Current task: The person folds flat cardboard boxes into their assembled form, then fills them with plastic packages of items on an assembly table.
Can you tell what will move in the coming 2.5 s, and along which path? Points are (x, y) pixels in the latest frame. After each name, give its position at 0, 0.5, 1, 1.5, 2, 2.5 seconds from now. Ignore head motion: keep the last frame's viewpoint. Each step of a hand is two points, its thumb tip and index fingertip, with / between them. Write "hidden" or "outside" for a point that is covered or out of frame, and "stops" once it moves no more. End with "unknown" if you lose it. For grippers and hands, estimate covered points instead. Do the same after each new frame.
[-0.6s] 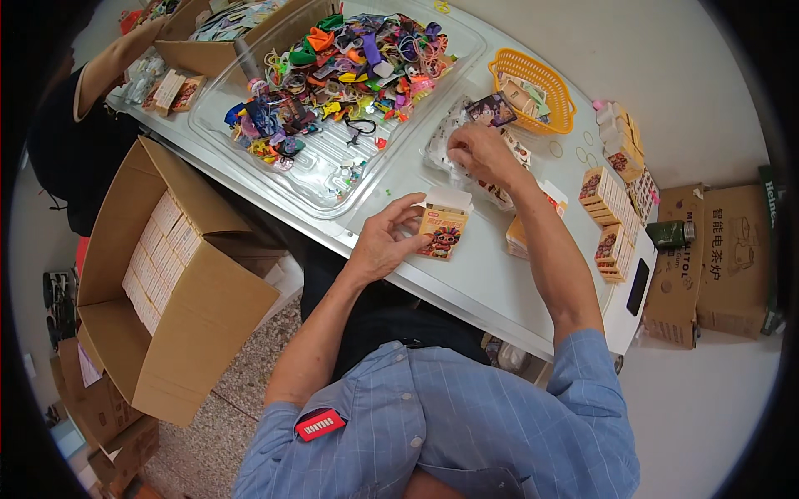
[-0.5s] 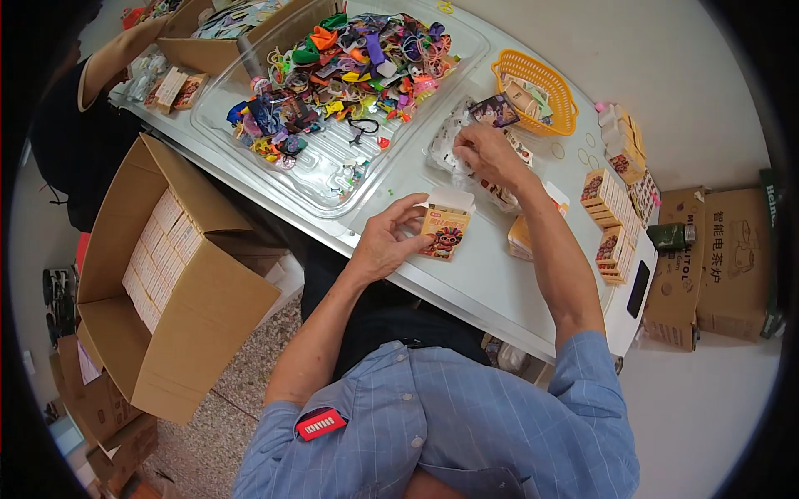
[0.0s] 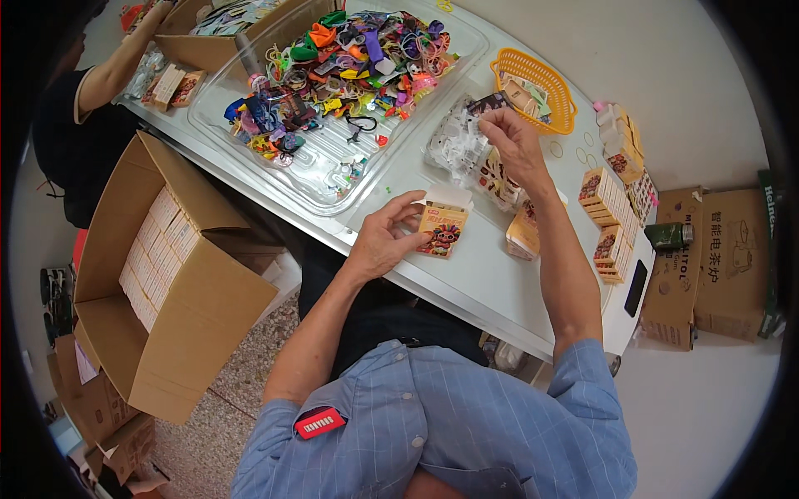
small clear plastic packet: (472, 128) (452, 189) hidden hidden hidden hidden
right hand: (482, 125)/(481, 127) (466, 191)/(468, 187) (458, 211)/(455, 205) (472, 192)/(469, 177) (543, 150)/(546, 141) (529, 147)/(528, 140)

